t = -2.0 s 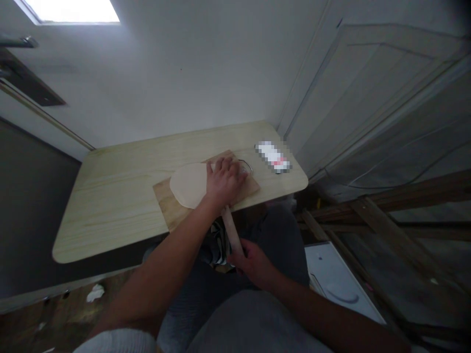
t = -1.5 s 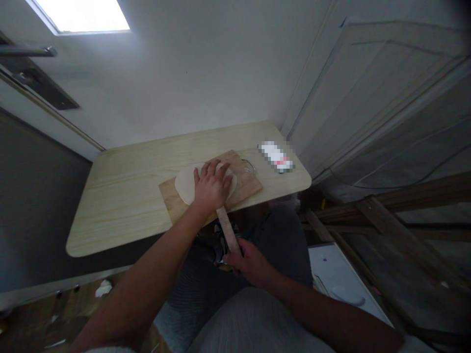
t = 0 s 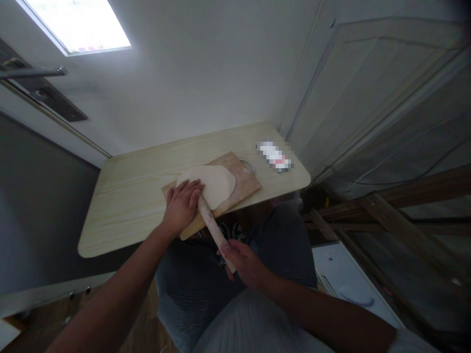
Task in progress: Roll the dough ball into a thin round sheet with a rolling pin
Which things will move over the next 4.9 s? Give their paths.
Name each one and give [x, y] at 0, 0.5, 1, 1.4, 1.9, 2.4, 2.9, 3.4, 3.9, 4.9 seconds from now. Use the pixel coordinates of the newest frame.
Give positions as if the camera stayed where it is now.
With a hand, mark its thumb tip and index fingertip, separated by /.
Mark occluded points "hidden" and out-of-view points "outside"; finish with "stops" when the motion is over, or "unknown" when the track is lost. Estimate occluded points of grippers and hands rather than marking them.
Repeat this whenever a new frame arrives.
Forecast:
wooden rolling pin: [212, 226] [209, 227] [210, 225] [216, 220] [210, 225] [205, 224] [200, 227] [194, 233] [224, 201] [234, 191]
left hand: [197, 192]/[203, 187] [191, 197]/[198, 192] [215, 173]/[215, 166] [227, 173]/[226, 163] [216, 179]/[216, 166] [209, 181]/[209, 168] [196, 188]/[199, 175] [179, 197]/[181, 182] [214, 165]/[214, 155] [225, 151]/[224, 153]
right hand: [222, 243]/[218, 256] [217, 245]/[215, 256] [219, 242]/[217, 256] [224, 234]/[223, 247] [215, 245]/[218, 254] [213, 248]/[217, 256] [207, 255]/[213, 263] [201, 261]/[209, 266] [232, 218]/[237, 225] [249, 206]/[253, 207]

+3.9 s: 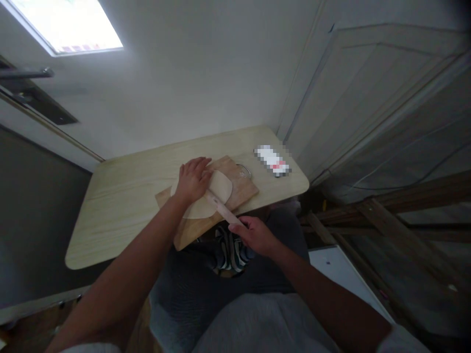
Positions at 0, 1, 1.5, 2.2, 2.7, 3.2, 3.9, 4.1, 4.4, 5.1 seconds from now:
wooden rolling pin: [221, 208] [231, 197] [238, 193] [245, 187] [243, 191] [234, 202] [241, 197] [243, 195] [245, 192] [246, 191]
left hand: [210, 170]/[210, 160] [222, 155]/[221, 157] [230, 164]/[227, 158] [239, 156]/[236, 151] [236, 161]/[234, 155] [223, 174]/[224, 164] [232, 169]/[234, 162] [234, 167]/[236, 160] [237, 165]/[238, 156] [238, 165]/[239, 157]
right hand: [229, 226]/[234, 233] [246, 213]/[251, 214] [255, 208]/[257, 208] [264, 193]/[264, 198] [260, 202]/[260, 203] [250, 221]/[249, 214] [256, 210]/[263, 222] [259, 206]/[266, 221] [263, 199]/[269, 215] [266, 200]/[270, 216]

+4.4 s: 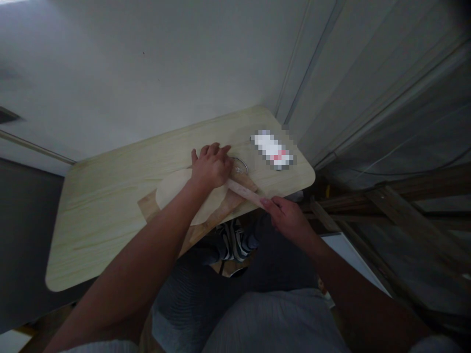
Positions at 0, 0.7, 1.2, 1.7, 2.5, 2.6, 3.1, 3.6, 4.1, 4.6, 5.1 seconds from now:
wooden rolling pin: [241, 191] [242, 191] [231, 205] [217, 216] [226, 220] [228, 220] [234, 218] [253, 205] [279, 198] [260, 199] [244, 206]
flat pale dough sheet: [191, 196] [191, 196] [191, 196] [191, 196] [192, 196] [193, 194] [193, 195] [191, 195] [218, 185] [198, 194] [203, 200]
left hand: [230, 159]/[231, 148] [231, 159]/[232, 149] [214, 181]/[212, 163] [196, 212]/[191, 190] [173, 208]/[162, 193] [173, 199]/[161, 185] [174, 187]/[169, 183] [177, 183]/[174, 178] [192, 182]/[192, 176] [174, 201]/[173, 196] [181, 220]/[183, 221]
right hand: [263, 199]/[270, 216] [266, 200]/[272, 217] [254, 225]/[262, 234] [242, 242]/[250, 247] [244, 241]/[247, 242] [245, 242]/[247, 242] [252, 242]/[254, 243] [271, 234]/[269, 237] [290, 224]/[286, 229] [276, 227]/[273, 231] [261, 232]/[260, 233]

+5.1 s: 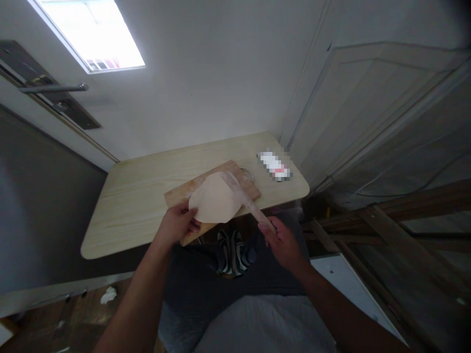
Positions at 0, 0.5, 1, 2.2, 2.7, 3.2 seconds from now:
wooden rolling pin: [249, 204] [225, 211] [214, 200] [213, 192] [211, 189] [210, 185]
left hand: [198, 210]/[198, 212] [177, 205]/[178, 208] [190, 204]/[188, 196] [189, 187]/[188, 178] [188, 183]/[188, 175] [187, 178]/[189, 171]
right hand: [261, 224]/[260, 228] [245, 224]/[246, 224] [234, 198]/[233, 191] [227, 183]/[232, 174] [225, 177]/[228, 169] [221, 168]/[223, 161]

